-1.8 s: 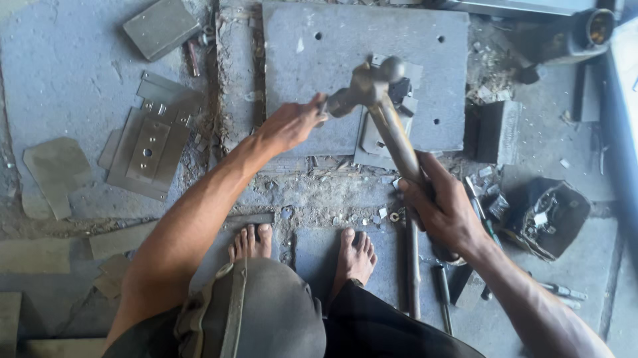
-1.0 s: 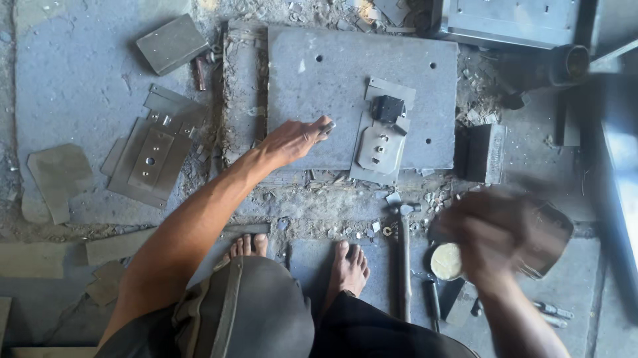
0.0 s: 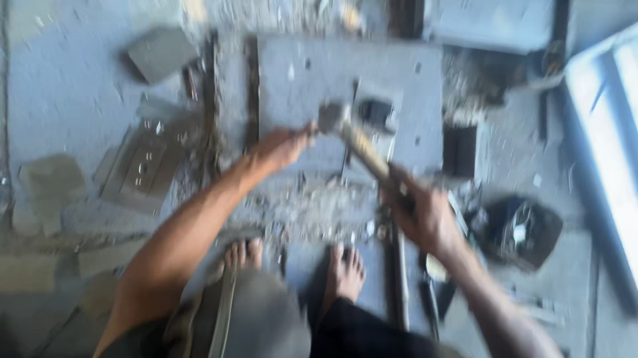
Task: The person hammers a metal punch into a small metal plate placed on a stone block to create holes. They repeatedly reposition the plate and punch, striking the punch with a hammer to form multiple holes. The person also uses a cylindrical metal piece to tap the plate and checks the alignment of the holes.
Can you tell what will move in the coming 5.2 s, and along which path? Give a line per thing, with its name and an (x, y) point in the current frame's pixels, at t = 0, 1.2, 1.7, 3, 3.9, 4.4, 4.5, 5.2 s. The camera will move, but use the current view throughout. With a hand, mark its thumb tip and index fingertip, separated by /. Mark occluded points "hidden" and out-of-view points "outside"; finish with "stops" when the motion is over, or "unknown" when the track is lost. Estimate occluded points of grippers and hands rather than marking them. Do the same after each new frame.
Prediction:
large ball-peen hammer: (367, 154) (370, 204) (356, 228) (354, 244) (362, 245) (360, 245) (366, 233) (377, 181)
small oblong two-hole metal plate: hidden (298, 134) (293, 120) (301, 131) stops
thin pointed metal punch: (311, 129) hidden (224, 139) hidden hidden (267, 196) stops
short cylindrical metal piece: hidden hidden hidden hidden (305, 137) (322, 120) (323, 124) (272, 110)
left hand: (314, 137)/(318, 125) (285, 133)/(284, 120) (290, 121)/(289, 107) (255, 195)/(260, 189) (304, 141)/(303, 130) (317, 125)/(321, 117) (320, 129)/(324, 121) (281, 115)/(285, 112)
right hand: (390, 197)/(394, 167) (368, 234)/(383, 207) (362, 252)/(367, 242) (461, 234)/(471, 229) (361, 231)/(367, 219) (358, 279)/(358, 252) (365, 270)/(369, 247) (367, 214)/(376, 191)

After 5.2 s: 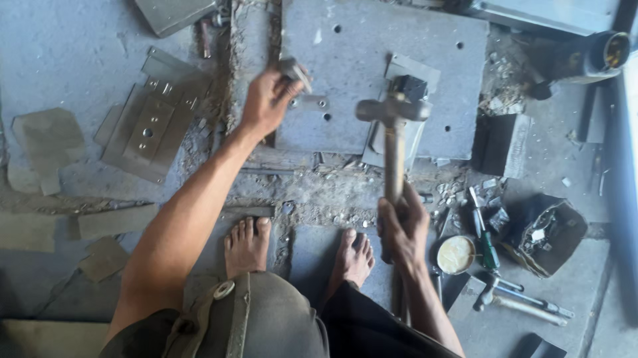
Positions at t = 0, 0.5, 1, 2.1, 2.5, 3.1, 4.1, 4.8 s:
large ball-peen hammer: (394, 164) (410, 161) (349, 127) (468, 200) (413, 159) (383, 157) (386, 142) (389, 149)
short cylindrical metal piece: (295, 74) (293, 82) (300, 93) (319, 212) stops
left hand: (299, 81)/(303, 78) (296, 86)/(301, 81) (306, 93)/(305, 82) (317, 113)/(313, 95) (319, 114)/(317, 97) (316, 99)/(312, 80) (318, 108)/(309, 90) (308, 102)/(308, 93)
right hand: (382, 200)/(394, 176) (398, 201)/(403, 189) (362, 167)/(370, 137) (417, 224)/(417, 198) (389, 196)/(405, 167) (378, 188)/(390, 174) (381, 183)/(393, 164) (384, 185)/(395, 170)

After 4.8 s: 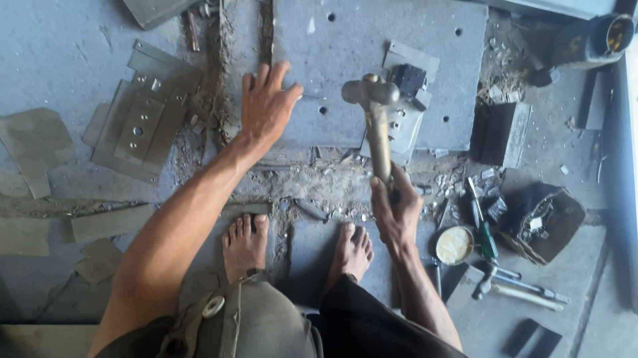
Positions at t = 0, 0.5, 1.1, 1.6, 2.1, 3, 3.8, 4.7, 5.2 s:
large ball-peen hammer: (379, 141) (369, 118) (354, 113) (357, 107) (330, 103) (346, 94) (353, 110) (353, 135) (348, 145)
small oblong two-hole metal plate: (304, 94) (312, 83) (307, 79) (311, 85) (311, 85) (305, 81) (307, 79) (309, 103) (309, 108)
left hand: (296, 96)/(296, 87) (298, 113)/(306, 82) (287, 114)/(296, 80) (310, 119)/(304, 89) (315, 121)/(307, 87) (310, 115)/(300, 83) (305, 109)/(300, 80) (308, 113)/(305, 96) (305, 111)/(303, 98)
right hand: (376, 178)/(386, 162) (370, 154)/(382, 140) (360, 148)/(371, 130) (360, 146)/(374, 123) (342, 134)/(350, 115) (358, 128)/(365, 109) (361, 143)/(368, 129) (362, 167)/(373, 150) (353, 172)/(365, 156)

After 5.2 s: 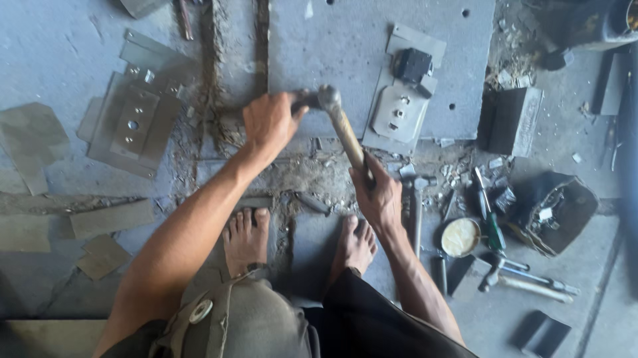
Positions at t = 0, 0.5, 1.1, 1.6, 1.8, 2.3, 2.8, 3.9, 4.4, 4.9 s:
large ball-peen hammer: (347, 137) (379, 144) (369, 141) (352, 134) (361, 173) (372, 224) stops
small oblong two-hole metal plate: (306, 99) (293, 102) (312, 95) (314, 95) (306, 100) (279, 117) (294, 131) (342, 117) stops
metal lock plate assembly with black box: (405, 88) (405, 88) (405, 88) (405, 88) (405, 88) (405, 88) (352, 98) (340, 95) stops
left hand: (302, 103)/(299, 89) (286, 98)/(295, 87) (311, 102)/(310, 84) (308, 99)/(300, 95) (299, 98)/(299, 90) (282, 126)/(271, 110) (292, 131)/(292, 123) (338, 115)/(330, 110) (343, 123)/(317, 83) (344, 120)/(318, 82)
right hand: (352, 165)/(365, 148) (379, 180)/(390, 161) (370, 180)/(385, 160) (356, 164)/(370, 146) (362, 201)/(376, 183) (411, 182)/(412, 175) (369, 152)/(364, 150) (359, 155)/(362, 151) (354, 91)/(360, 65) (353, 92)/(353, 76)

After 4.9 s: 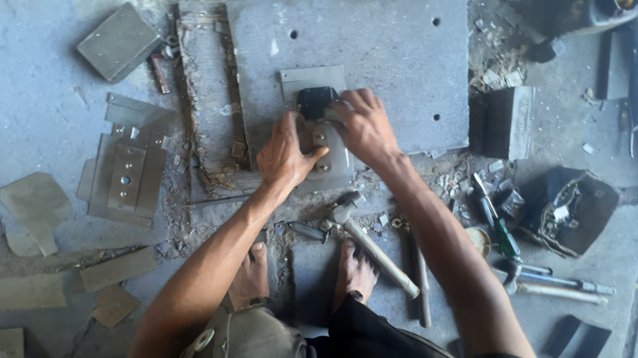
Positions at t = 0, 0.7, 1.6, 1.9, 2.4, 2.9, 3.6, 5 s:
large ball-peen hammer: (372, 247) (372, 247) (372, 247) (372, 247) (372, 247) (385, 252) (377, 256) (382, 244)
small oblong two-hole metal plate: (321, 150) (320, 151) (370, 136) (318, 160) (320, 154) stops
metal lock plate assembly with black box: (317, 127) (317, 132) (323, 130) (194, 178) (52, 305) (79, 296) hidden (69, 345)
left hand: (327, 151)/(297, 118) (328, 150)/(295, 115) (307, 183)/(302, 168) (209, 232)/(213, 221) (116, 333)/(110, 322) (150, 294)/(138, 297) (176, 274)/(167, 267) (405, 161)/(396, 155)
right hand: (332, 124)/(330, 108) (328, 122)/(320, 112) (376, 125)/(376, 107) (339, 138)/(334, 132) (351, 238)/(357, 228) (374, 248)/(385, 235) (462, 252)/(476, 244) (379, 262)/(394, 254)

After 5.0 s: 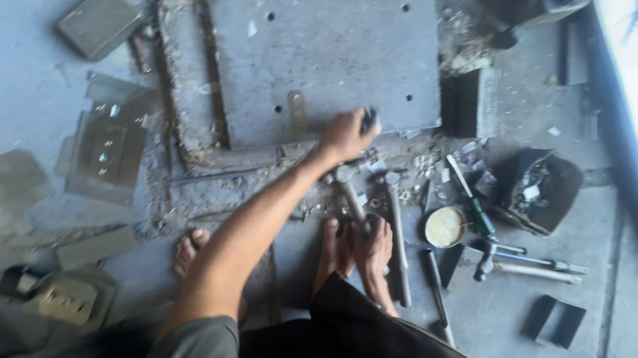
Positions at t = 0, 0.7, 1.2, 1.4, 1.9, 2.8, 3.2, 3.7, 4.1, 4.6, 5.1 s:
large ball-peen hammer: (356, 207) (357, 211) (358, 210) (362, 207) (496, 244) (375, 188) (376, 179) (357, 148) (381, 167) (380, 169) (509, 222)
thick square-headed metal punch: (369, 121) (283, 82) (286, 87) (286, 85) (302, 112) (271, 85) (273, 86) (294, 103) (256, 74) (263, 81) (287, 95)
left hand: (371, 123)/(362, 119) (289, 95)/(289, 86) (290, 101)/(292, 85) (290, 102)/(292, 85) (298, 114)/(305, 109) (279, 94)/(277, 76) (282, 96)/(278, 81) (291, 112)/(291, 102) (269, 84)/(270, 76) (274, 93)/(271, 82) (288, 103)/(283, 88)
right hand: (354, 224)/(367, 215) (363, 222)/(349, 229) (364, 222)/(349, 225) (360, 224)/(355, 225) (486, 220)/(479, 201) (365, 214)/(365, 212) (368, 210)/(368, 203) (357, 184)/(364, 178) (371, 199)/(372, 193) (370, 200)/(372, 197) (472, 227)/(448, 219)

